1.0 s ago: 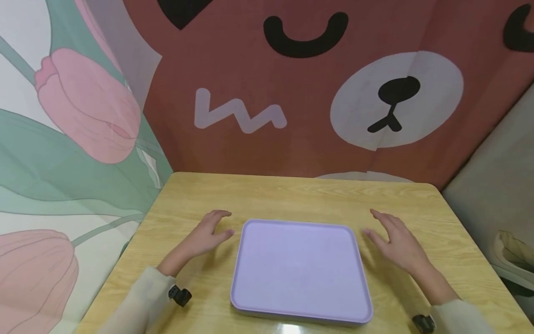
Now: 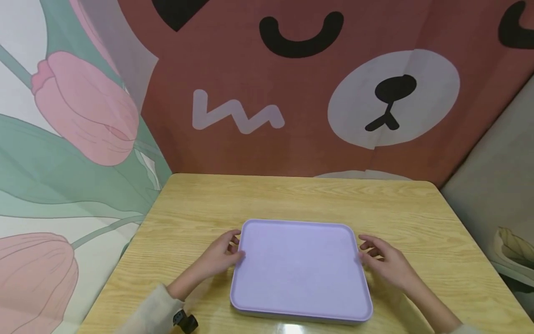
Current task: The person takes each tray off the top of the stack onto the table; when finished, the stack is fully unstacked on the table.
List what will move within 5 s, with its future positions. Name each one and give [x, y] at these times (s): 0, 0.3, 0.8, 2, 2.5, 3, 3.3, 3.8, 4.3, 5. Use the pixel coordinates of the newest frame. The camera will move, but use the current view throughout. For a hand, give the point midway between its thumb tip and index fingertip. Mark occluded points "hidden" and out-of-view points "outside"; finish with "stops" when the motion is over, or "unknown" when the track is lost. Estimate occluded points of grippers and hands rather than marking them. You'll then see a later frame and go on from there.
purple tray: [300, 269] [300, 269] [300, 269] [300, 269] [300, 268] [300, 267] [301, 267] [303, 265] [305, 264] [313, 230]
right hand: [361, 246] [358, 250] [358, 253] [360, 253] [360, 252] [362, 251] [362, 249] [363, 246] [364, 244] [371, 217]

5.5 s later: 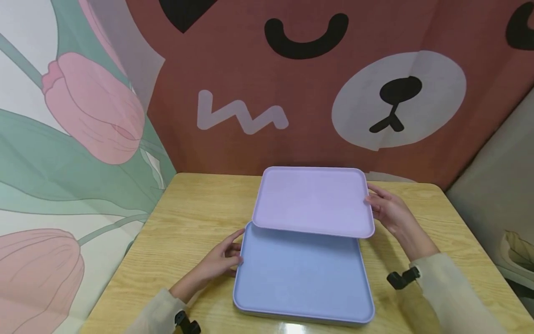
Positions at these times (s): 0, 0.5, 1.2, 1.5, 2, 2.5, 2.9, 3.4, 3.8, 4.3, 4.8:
purple tray: [314, 199] [310, 192] [302, 192] [301, 195] [301, 197] stops
right hand: [369, 189] [359, 180] [347, 178] [346, 186] [347, 189] [354, 194] [357, 215] [360, 247] [361, 255] stops

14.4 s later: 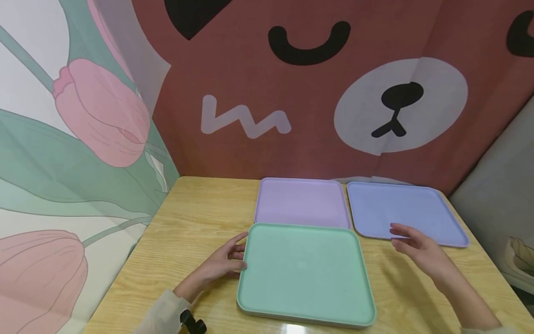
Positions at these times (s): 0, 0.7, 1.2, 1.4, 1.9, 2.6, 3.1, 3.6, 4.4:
right hand: [394, 234] [377, 253] [372, 260] [370, 260] [365, 265] [365, 266] [367, 264] [369, 261] [372, 258]

